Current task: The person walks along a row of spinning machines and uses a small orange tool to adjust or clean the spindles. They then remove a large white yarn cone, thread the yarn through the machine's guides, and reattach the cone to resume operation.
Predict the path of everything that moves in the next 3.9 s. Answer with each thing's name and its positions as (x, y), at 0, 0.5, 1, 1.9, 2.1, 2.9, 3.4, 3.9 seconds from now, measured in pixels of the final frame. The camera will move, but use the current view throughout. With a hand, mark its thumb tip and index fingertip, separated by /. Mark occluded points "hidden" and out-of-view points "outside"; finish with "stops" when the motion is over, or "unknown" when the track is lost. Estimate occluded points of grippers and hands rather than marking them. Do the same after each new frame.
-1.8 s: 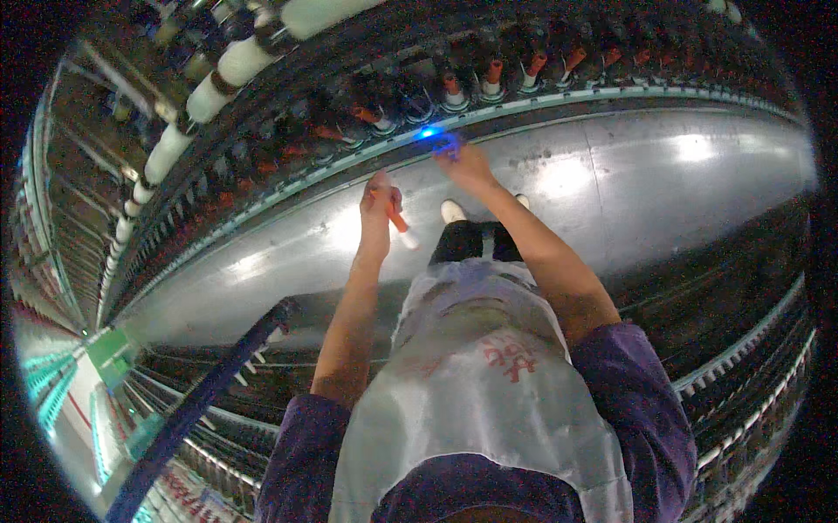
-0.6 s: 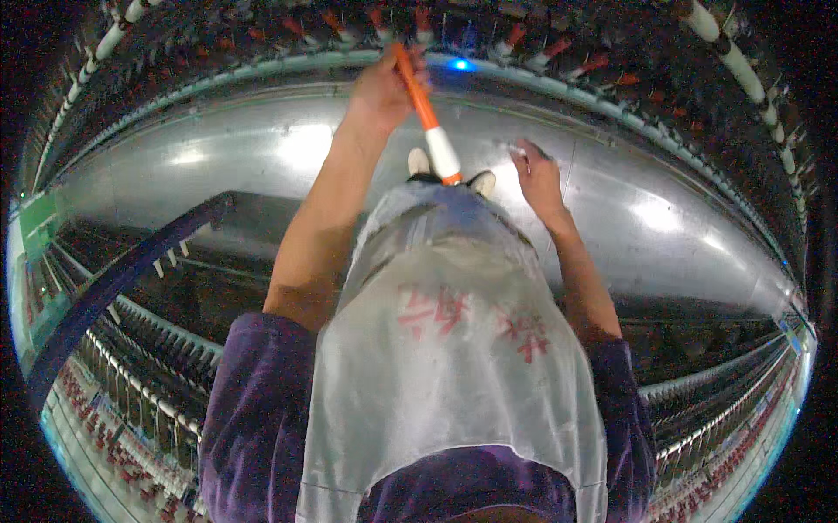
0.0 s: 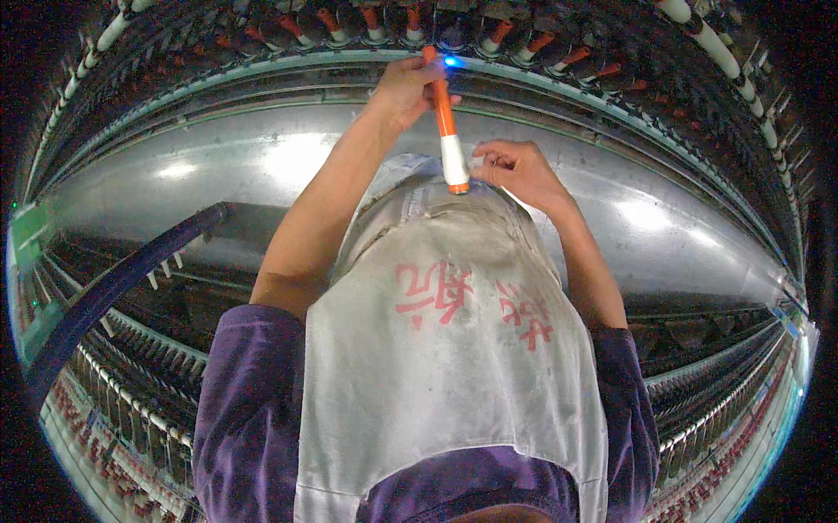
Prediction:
small orange bobbin with white yarn: (445, 122) (461, 118) (467, 96) (458, 81) (457, 85) (451, 85) (462, 122) (266, 137)
left hand: (441, 60)/(443, 63) (483, 65)/(466, 65) (467, 30)/(485, 49) (448, 12)/(478, 21) (462, 19)/(485, 34) (436, 43)/(444, 42) (483, 109)/(479, 121) (265, 135)/(262, 138)
right hand: (477, 171)/(480, 160) (470, 179)/(468, 170) (493, 131)/(501, 124) (482, 155)/(491, 150) (468, 156)/(473, 150) (469, 171)/(471, 169) (560, 39)/(559, 35) (524, 101)/(521, 94)

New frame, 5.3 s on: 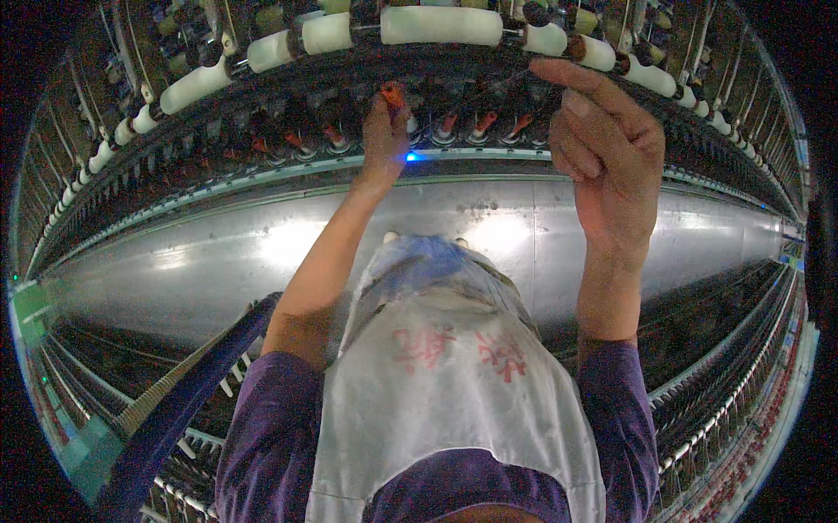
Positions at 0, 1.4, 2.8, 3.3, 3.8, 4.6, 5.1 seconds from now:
small orange bobbin with white yarn: (395, 111) (351, 133) hidden hidden hidden hidden hidden
white segmented clearer roller: (441, 26) (460, 242) (615, 53) hidden hidden hidden hidden
left hand: (407, 106)/(402, 97) (442, 261)/(491, 242) (416, 78)/(427, 32) (482, 241)/(476, 241) (661, 222)/(656, 222) (692, 218)/(690, 218) (738, 227)/(734, 224)
right hand: (574, 90)/(544, 64) (468, 15)/(471, 8) (536, 353)/(538, 354) (630, 288)/(628, 284) (617, 358)/(615, 360) (712, 307)/(709, 307) (685, 323)/(683, 326)

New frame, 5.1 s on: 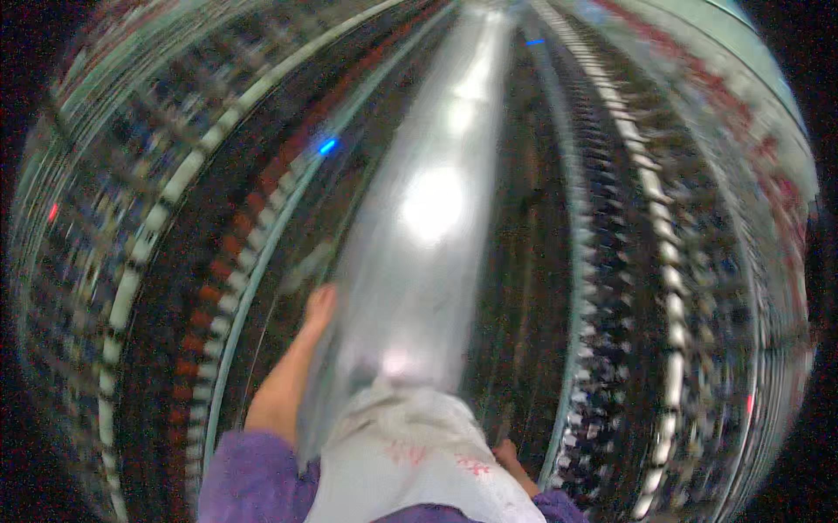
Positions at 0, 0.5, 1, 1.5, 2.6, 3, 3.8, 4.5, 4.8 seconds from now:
left hand: (334, 293)/(334, 292) (296, 118)/(281, 120) (273, 111)/(275, 115) (388, 205)/(386, 208) (398, 274)/(402, 272) (334, 181)/(334, 191) (313, 54)/(307, 61) outside outside
right hand: (487, 452)/(493, 446) (519, 343)/(523, 344) (480, 163)/(479, 165) (477, 188)/(479, 187) (341, 164)/(342, 163) (411, 167)/(411, 166) (378, 140)/(377, 139) (323, 59)/(314, 57) outside

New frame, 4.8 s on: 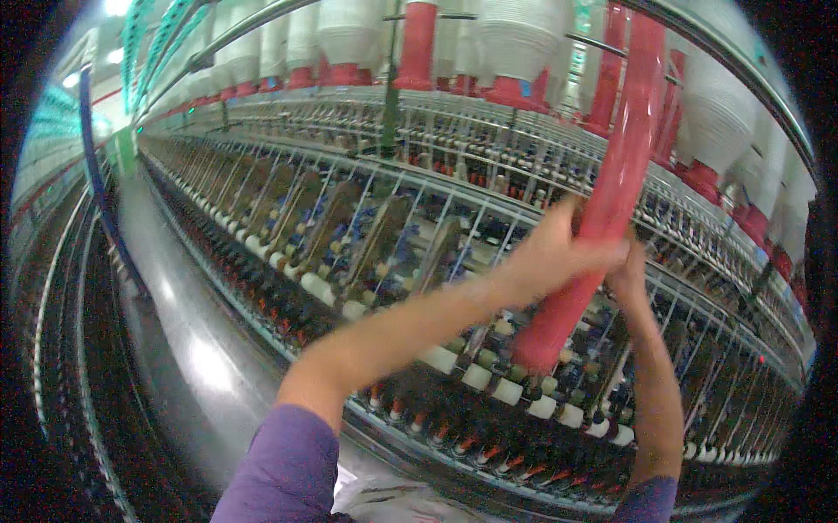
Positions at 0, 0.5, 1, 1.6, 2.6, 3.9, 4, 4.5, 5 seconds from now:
empty red roving tube: (608, 203) (330, 379) (295, 354) (427, 425) hidden hidden hidden hidden hidden
empty red roving tube: (606, 72) (601, 54) (513, 288) (446, 430) hidden hidden hidden hidden hidden
left hand: (616, 255)/(602, 228) (354, 460)/(330, 431) (340, 395)/(329, 381) (379, 447)/(417, 456) outside unknown
right hand: (603, 239)/(608, 223) (582, 92)/(601, 102) (547, 332)/(536, 326) (359, 500)/(431, 470) unknown

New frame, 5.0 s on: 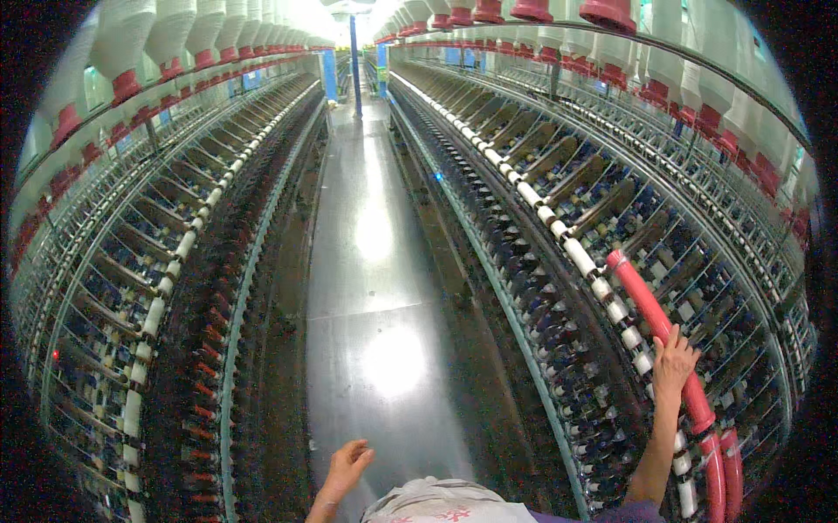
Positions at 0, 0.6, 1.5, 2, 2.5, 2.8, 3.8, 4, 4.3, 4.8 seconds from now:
empty red roving tube: (664, 333) (583, 427) hidden hidden hidden hidden hidden hidden hidden hidden
left hand: (370, 453)/(365, 443) (214, 481)/(202, 467) unknown
right hand: (660, 342)/(678, 322) (218, 402)/(206, 389) unknown

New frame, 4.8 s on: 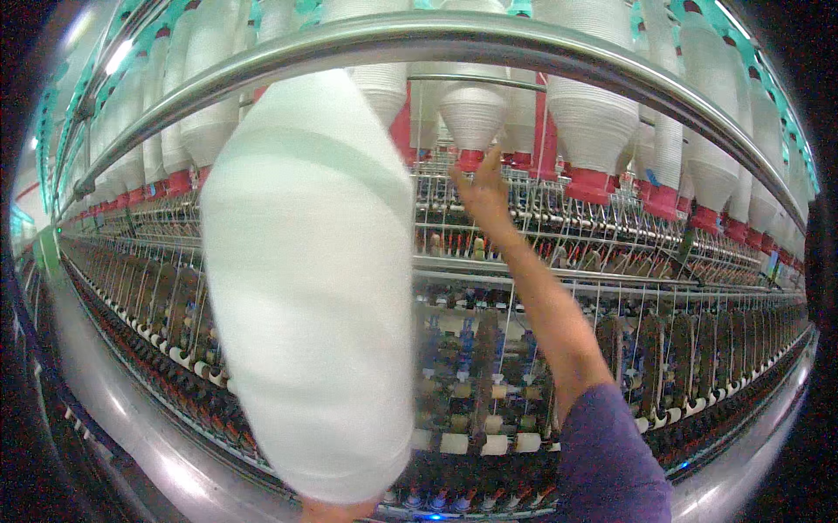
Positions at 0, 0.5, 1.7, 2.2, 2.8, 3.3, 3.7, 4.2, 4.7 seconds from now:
large white roving bobbin on red tube: (314, 281) (461, 160) (465, 74) (490, 57) (468, 151) (468, 151) (468, 151) hidden hidden
white roving strand: hidden hidden hidden hidden hidden (460, 239) (475, 279) (465, 365) (429, 385)
left hand: (376, 469)/(353, 438) (465, 317)/(452, 285) (435, 33)/(409, 8) (405, 101)/(402, 105) (441, 56)/(438, 58) (453, 207)/(454, 199) (471, 278)/(470, 270) (449, 409)/(447, 415) (417, 395)/(425, 393)
right hand: (453, 181)/(486, 156) (452, 339)/(458, 307) (446, 163)/(461, 152) (476, 164)/(466, 164) (454, 98)/(457, 94) (478, 251)/(476, 247) (480, 267)/(484, 273) (453, 167)/(438, 162) (439, 379)/(443, 376)

